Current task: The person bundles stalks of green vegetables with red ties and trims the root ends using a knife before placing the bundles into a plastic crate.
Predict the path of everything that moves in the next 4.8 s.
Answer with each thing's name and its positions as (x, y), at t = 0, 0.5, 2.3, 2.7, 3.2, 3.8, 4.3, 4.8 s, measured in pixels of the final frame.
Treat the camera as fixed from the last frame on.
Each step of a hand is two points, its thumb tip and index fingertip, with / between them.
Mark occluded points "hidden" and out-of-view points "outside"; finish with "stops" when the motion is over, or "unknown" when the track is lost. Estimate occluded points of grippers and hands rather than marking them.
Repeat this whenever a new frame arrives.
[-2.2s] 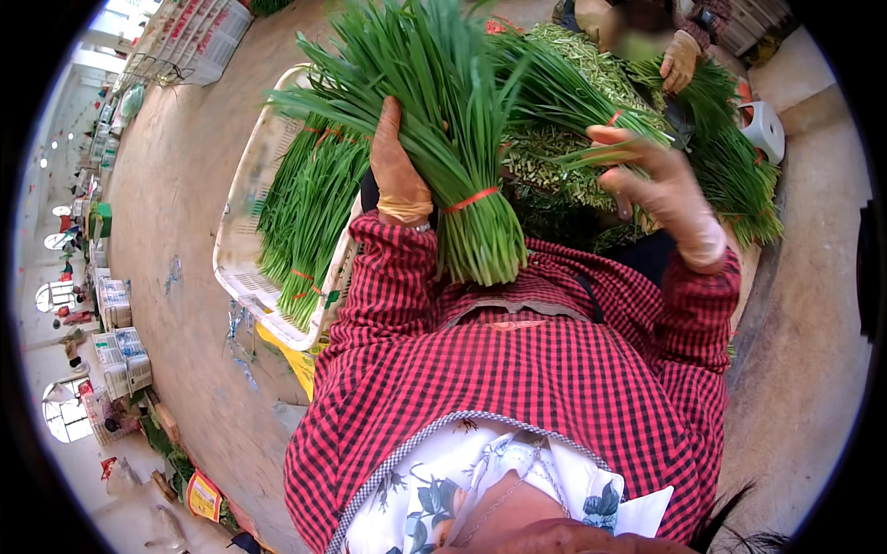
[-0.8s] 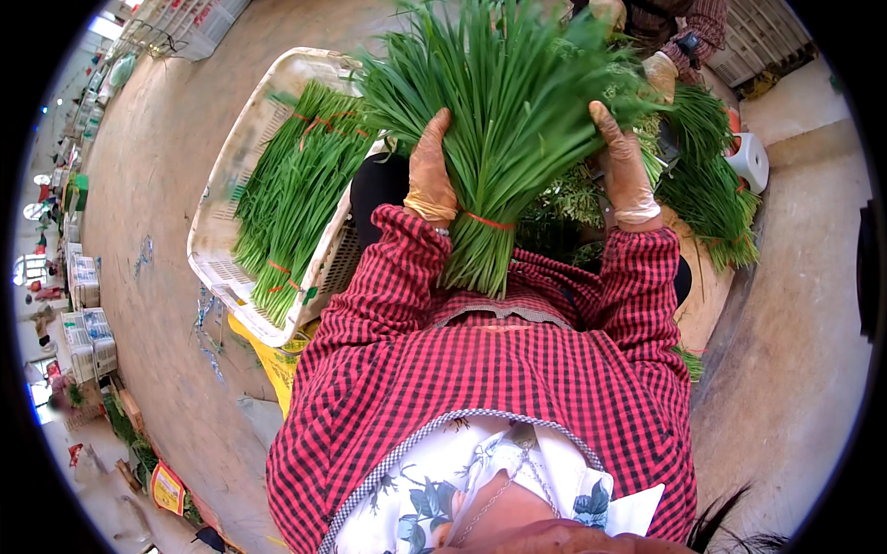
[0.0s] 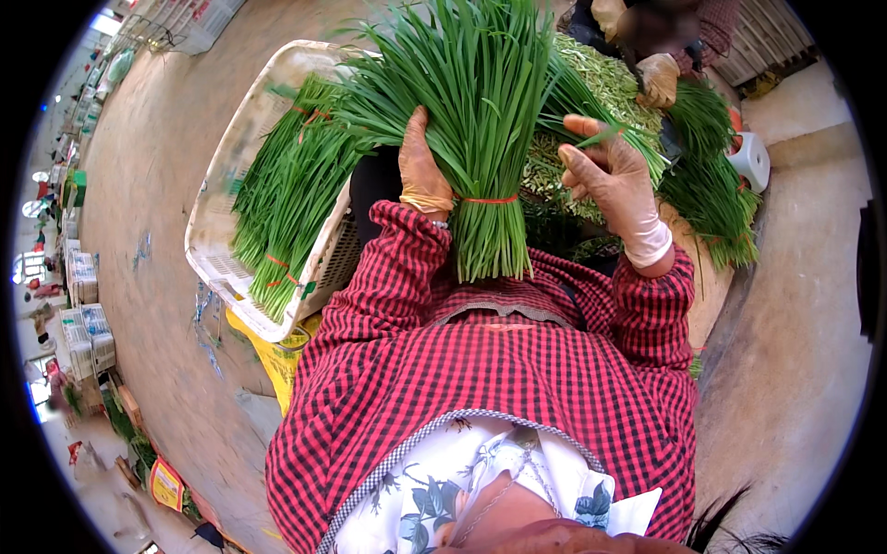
green chive bundle with red tie: (474, 132) (479, 134) (470, 131) (430, 146) (426, 146) (419, 146) (404, 151) (416, 142)
left hand: (420, 107)/(441, 97) (433, 110)/(454, 102) (458, 166)/(488, 165) (411, 145)/(446, 135) (395, 138)/(424, 119) (394, 145)/(419, 126) (382, 146)/(414, 129) (407, 145)/(424, 125)
right hand: (566, 143)/(560, 130) (521, 148)/(533, 138) (478, 193)/(508, 151) (531, 193)/(517, 179) (524, 182)/(512, 178) (462, 187)/(478, 184) (512, 201)/(518, 197) (544, 233)/(545, 217)

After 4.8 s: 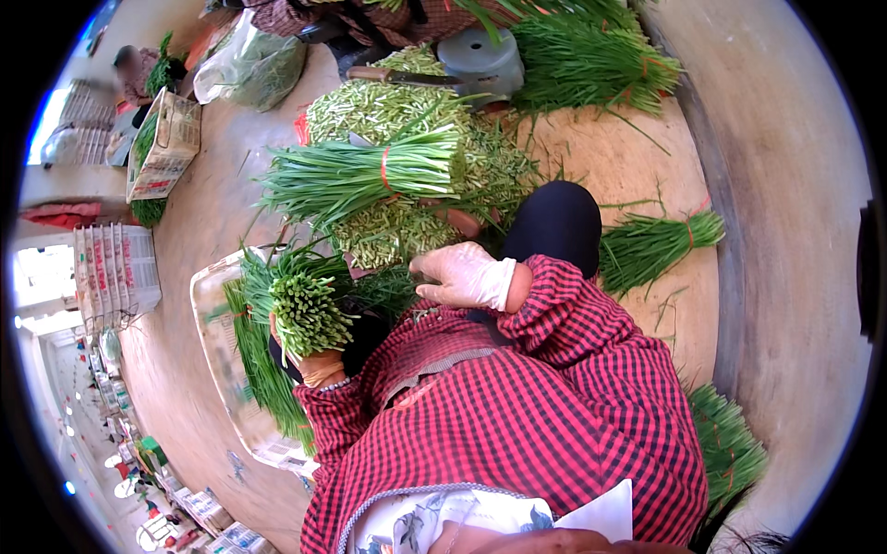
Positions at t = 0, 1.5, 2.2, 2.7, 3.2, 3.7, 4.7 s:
green chive bundle with red tie: (299, 298) (240, 361) (211, 416) (266, 369) (281, 372) (293, 371) (261, 405)
green chive bundle with red tie: (363, 173) (363, 173) (363, 173) (363, 173) (363, 173) (364, 165) (329, 237)
left hand: (295, 308)/(296, 280) (259, 319)/(276, 280) (218, 357)/(227, 344) (301, 419)/(279, 395) (300, 384)/(288, 384) (295, 391)/(274, 396) (317, 254)/(341, 229)
right hand: (422, 288)/(420, 269) (406, 260)/(395, 237) (370, 294)/(357, 290) (409, 317)/(403, 305) (432, 325)/(427, 316) (450, 167)/(430, 113) (325, 219)/(327, 204)

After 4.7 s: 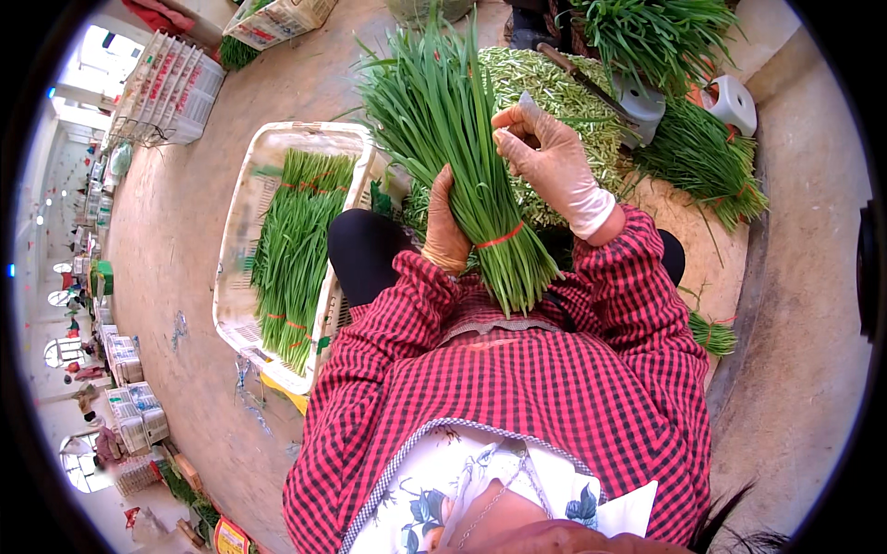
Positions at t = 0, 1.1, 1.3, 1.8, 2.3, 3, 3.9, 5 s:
green chive bundle with red tie: (457, 159) (461, 179) (459, 179) (460, 178) (451, 178) (407, 182) (440, 158) (474, 158)
left hand: (447, 165)/(477, 158) (437, 173)/(467, 163) (441, 173)/(468, 164) (442, 172)/(468, 166) (438, 173)/(466, 166) (384, 175)/(406, 160) (416, 142)/(428, 131) (420, 139)/(449, 132)
right hand: (496, 139)/(498, 128) (501, 120)/(497, 118) (494, 120)/(493, 121) (509, 110)/(502, 103) (490, 153)/(494, 156) (522, 141)/(537, 113) (525, 184)/(537, 159) (547, 126)/(546, 117)

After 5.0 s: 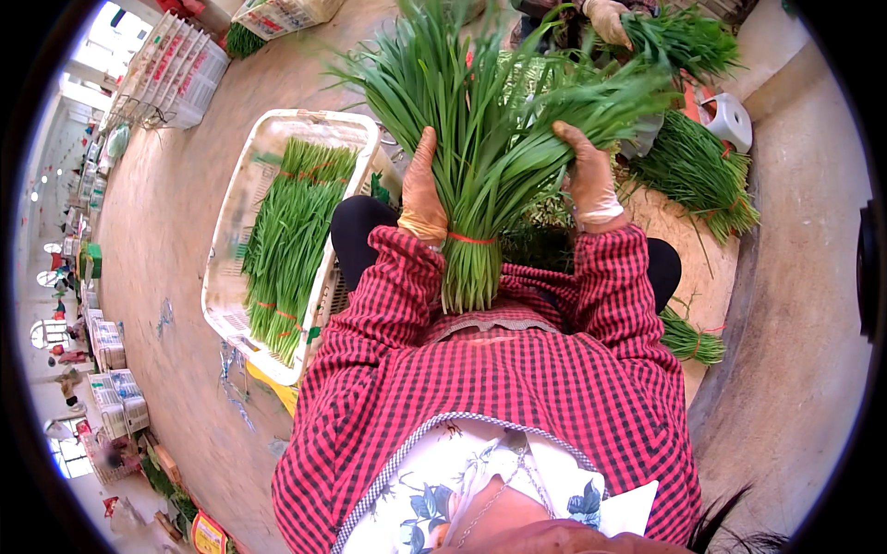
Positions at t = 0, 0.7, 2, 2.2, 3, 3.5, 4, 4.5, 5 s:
green chive bundle with red tie: (482, 152) (464, 158) (463, 164) (475, 152) (441, 162) (432, 166) (427, 171) (430, 173) (418, 169)
left hand: (430, 129)/(458, 125) (423, 129)/(444, 126) (418, 134)/(438, 134) (424, 117)/(446, 112) (460, 183)/(441, 150) (396, 176)/(431, 148) (400, 177)/(435, 151) (403, 182)/(437, 159) (396, 177)/(428, 161)
right hand: (554, 127)/(553, 118) (476, 228)/(480, 189) (569, 165)/(587, 142) (487, 215)/(500, 180) (510, 160)/(486, 161) (474, 162)/(479, 145) (457, 177)/(463, 161) (463, 171)/(469, 164) (515, 181)/(518, 191)

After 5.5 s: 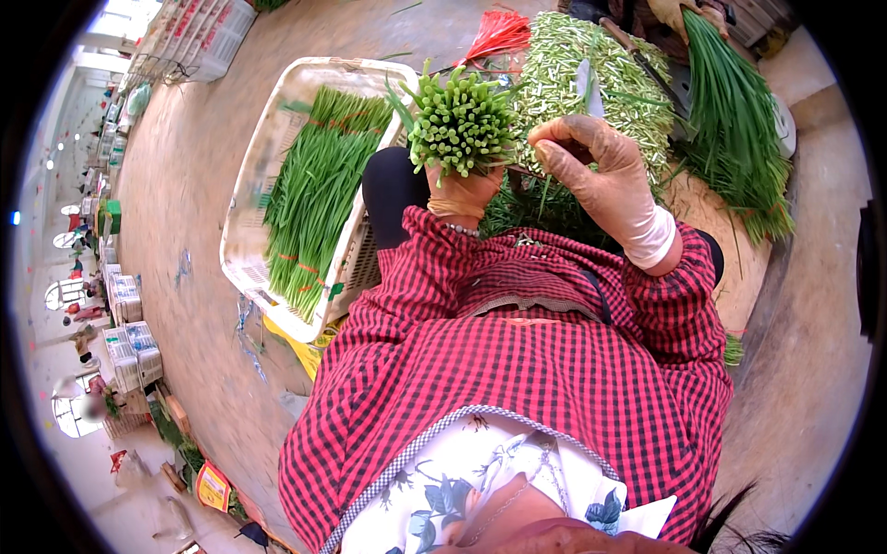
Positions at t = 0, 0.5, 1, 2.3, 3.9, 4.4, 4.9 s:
green chive bundle with red tie: (455, 122) (486, 150) (499, 125) (412, 114) (304, 207) (287, 190) (266, 140)
left hand: (431, 129)/(464, 108) (444, 116)/(505, 120) (451, 145)/(478, 142) (405, 129)/(346, 70) (274, 239)/(268, 241) (278, 228)/(273, 236) (269, 192)/(262, 196)
right hand: (540, 151)/(537, 140) (589, 109)/(549, 141) (500, 146)/(502, 123) (433, 126)/(380, 87) (366, 115)/(353, 111) (411, 114)/(410, 114) (272, 164)/(282, 140)

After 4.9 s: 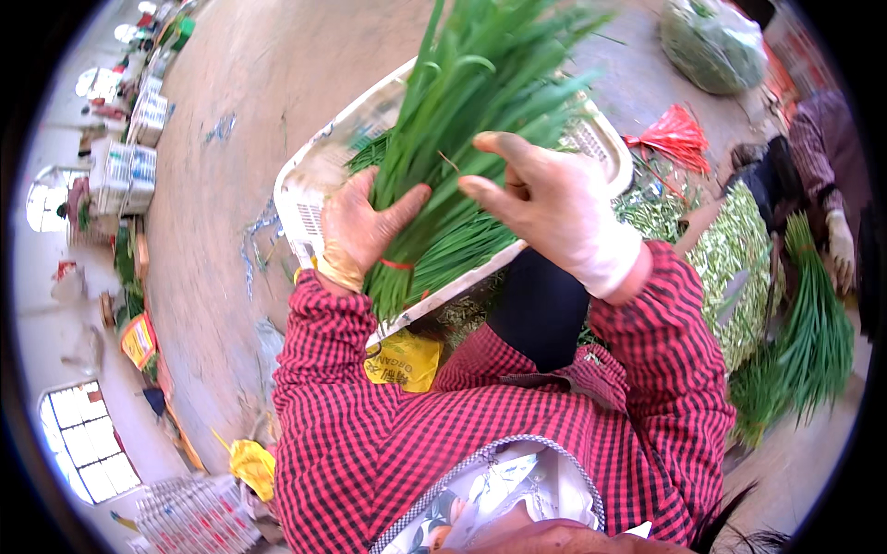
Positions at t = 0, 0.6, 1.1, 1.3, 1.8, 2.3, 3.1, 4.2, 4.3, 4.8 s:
green chive bundle with red tie: (450, 125) (548, 212) (573, 184) (572, 184) (528, 187) (542, 200) (539, 202) (558, 214) (559, 213) (551, 228)
left hand: (426, 191)/(401, 175) (511, 257)/(482, 224) (524, 265)/(489, 229) (520, 263)/(488, 231) (495, 246)/(481, 226) (507, 251)/(487, 227) (508, 252)/(484, 229) (530, 277)/(512, 220) (531, 277)/(513, 219) (511, 303)/(488, 226)
right hand: (474, 189)/(492, 162) (684, 225)/(696, 206) (541, 233)/(541, 214) (536, 246)/(530, 228) (565, 250)/(564, 240) (593, 234)/(594, 228) (622, 235)/(622, 229) (600, 242)/(614, 218) (601, 233)/(608, 221) (686, 247)/(701, 226)

